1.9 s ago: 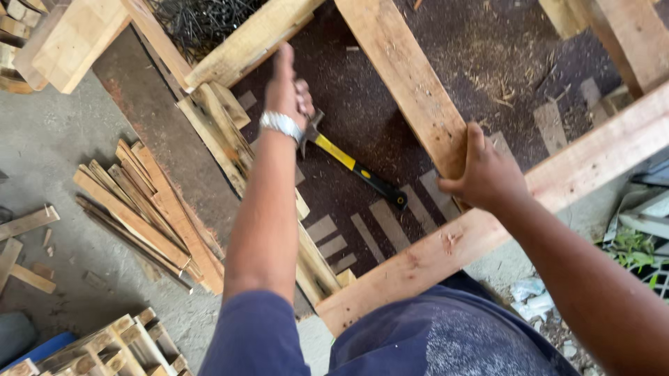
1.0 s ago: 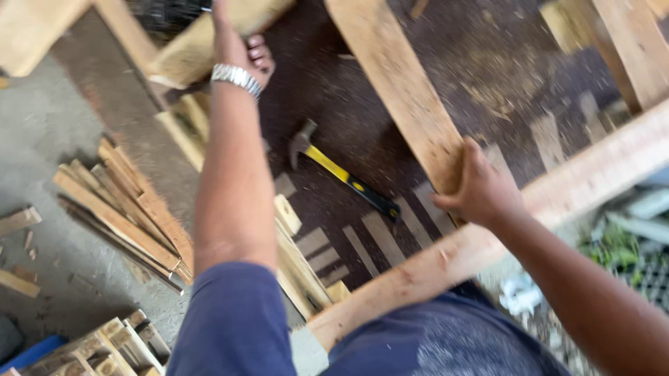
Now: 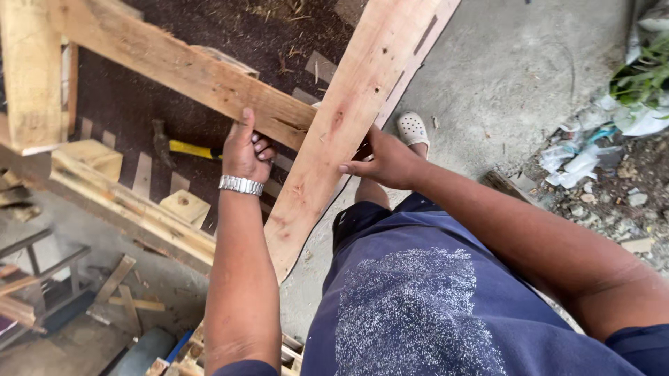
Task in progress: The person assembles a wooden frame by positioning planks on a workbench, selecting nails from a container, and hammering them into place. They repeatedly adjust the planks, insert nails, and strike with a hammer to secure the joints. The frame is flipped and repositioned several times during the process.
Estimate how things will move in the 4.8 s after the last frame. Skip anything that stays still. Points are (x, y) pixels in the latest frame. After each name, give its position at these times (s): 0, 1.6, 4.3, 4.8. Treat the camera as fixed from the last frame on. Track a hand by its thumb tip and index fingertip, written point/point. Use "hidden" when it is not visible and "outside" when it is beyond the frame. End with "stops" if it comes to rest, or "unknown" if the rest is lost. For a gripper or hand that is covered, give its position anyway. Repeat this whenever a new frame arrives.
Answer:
wooden cross plank with blocks: (188, 73) (175, 59) stops
left hand: (245, 110)/(251, 117) (258, 160)/(256, 153) unknown
right hand: (344, 169)/(350, 132) (322, 103)/(309, 87) (334, 131)/(335, 112) (375, 122)/(378, 114)

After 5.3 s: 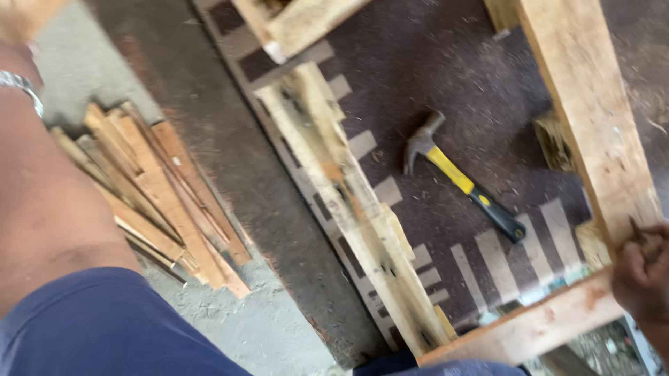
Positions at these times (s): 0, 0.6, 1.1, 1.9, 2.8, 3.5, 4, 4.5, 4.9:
thin wooden slat: (122, 54) (157, 196) (552, 288) (659, 253) (633, 249) (626, 254) (630, 256) (619, 252) (621, 262)
metal nails: (638, 232) (625, 216) hidden hidden hidden hidden hidden hidden hidden
right hand: (631, 245)/(641, 235) (641, 247)/(644, 233) (660, 348)/(638, 307) outside outside outside outside (668, 253)/outside (633, 268)/(652, 247)

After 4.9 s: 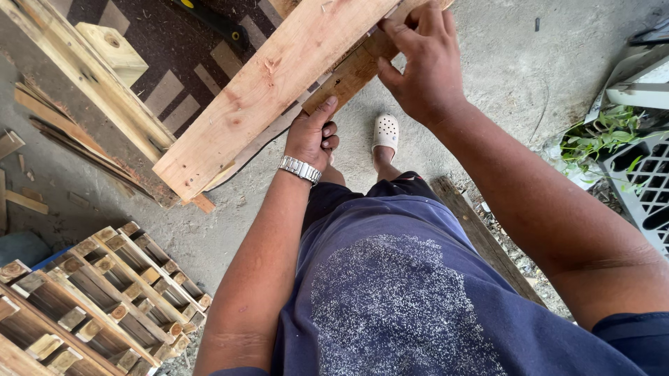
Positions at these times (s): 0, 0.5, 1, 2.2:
right hand: (384, 61)/(392, 29) (367, 62)/(377, 43) (378, 57)/(389, 36) (443, 1)/outside

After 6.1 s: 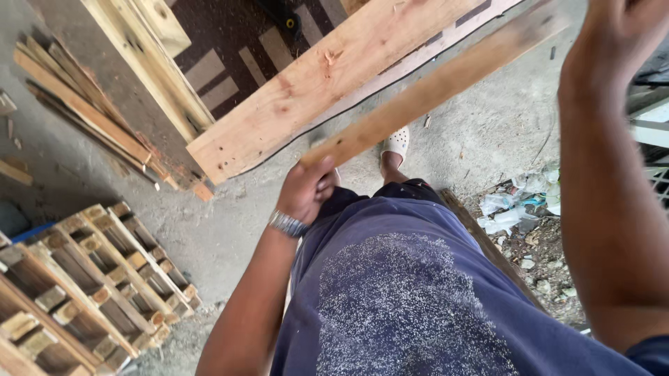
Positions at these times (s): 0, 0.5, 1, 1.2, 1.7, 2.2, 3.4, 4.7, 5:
thin wooden slat: (434, 89) (329, 145) (330, 126) (331, 124) (331, 128) stops
left hand: (327, 160)/(330, 161) (252, 202)/(254, 202) (257, 182)/(261, 179) (264, 181)/(268, 178) (261, 187)/(264, 184) (263, 183)/(267, 182) (257, 188)/(262, 186) stops
right hand: outside (415, 102)/(408, 94) (413, 81)/(405, 74) (421, 73)/(413, 73) (423, 73)/(415, 71) (420, 73)/(412, 65) stops

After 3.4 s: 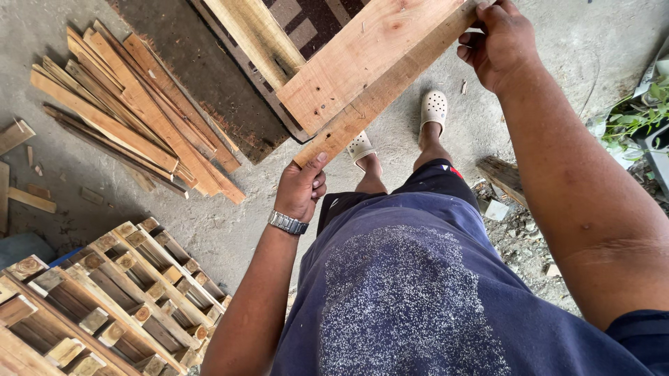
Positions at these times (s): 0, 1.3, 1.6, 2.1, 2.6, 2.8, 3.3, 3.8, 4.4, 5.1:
thin wooden slat: (389, 84) (390, 83) (390, 83) (395, 83) (392, 84) (393, 84) (392, 83) (394, 81) (379, 127) (198, 27)
left hand: (322, 155)/(324, 155) (323, 154)/(324, 155) (321, 153)/(323, 155) (314, 160)/(315, 163) (315, 159)/(318, 162) (316, 158)/(319, 161) (316, 159)/(318, 161) (316, 157)/(318, 160) (294, 206)/(299, 202) (242, 112)/(237, 118)
right hand: (487, 6)/outside (485, 6)/outside (488, 8)/(477, 0) (497, 14)/outside (499, 6)/outside (500, 7)/outside (498, 6)/outside (498, 5)/outside (478, 63)/(470, 47) (357, 19)/(360, 8)

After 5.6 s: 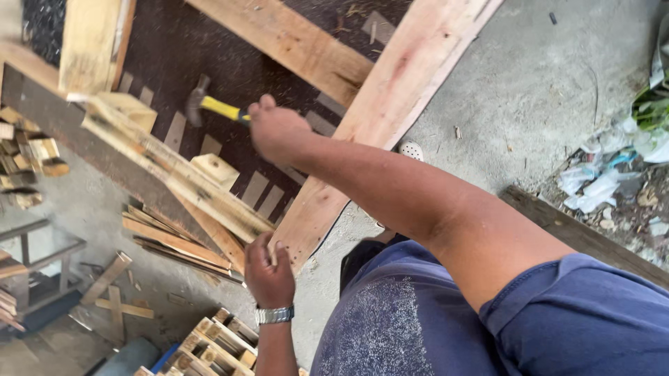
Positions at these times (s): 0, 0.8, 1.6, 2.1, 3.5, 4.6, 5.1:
claw hammer with yellow and black handle: (235, 113) (411, 184) (391, 178) (391, 180) (407, 182) (457, 221) (459, 228)
wooden cross plank with blocks: (287, 40) (287, 40) (284, 41) (286, 39) (283, 39) (262, 20) (262, 20)
metal nails: hidden hidden hidden hidden hidden (339, 127) (351, 101)
left hand: (279, 241)/(270, 232) (359, 90)/(382, 63) (366, 83)/(387, 59) (367, 85)/(387, 61) (362, 82)/(385, 58) (339, 116)/(352, 113) (341, 106)/(351, 92)
right hand: (260, 129)/(262, 120) (381, 208)/(383, 216) (362, 195)/(361, 197) (361, 197)/(360, 200) (373, 195)/(374, 197) (438, 246)/(437, 254) (440, 250)/(438, 258)

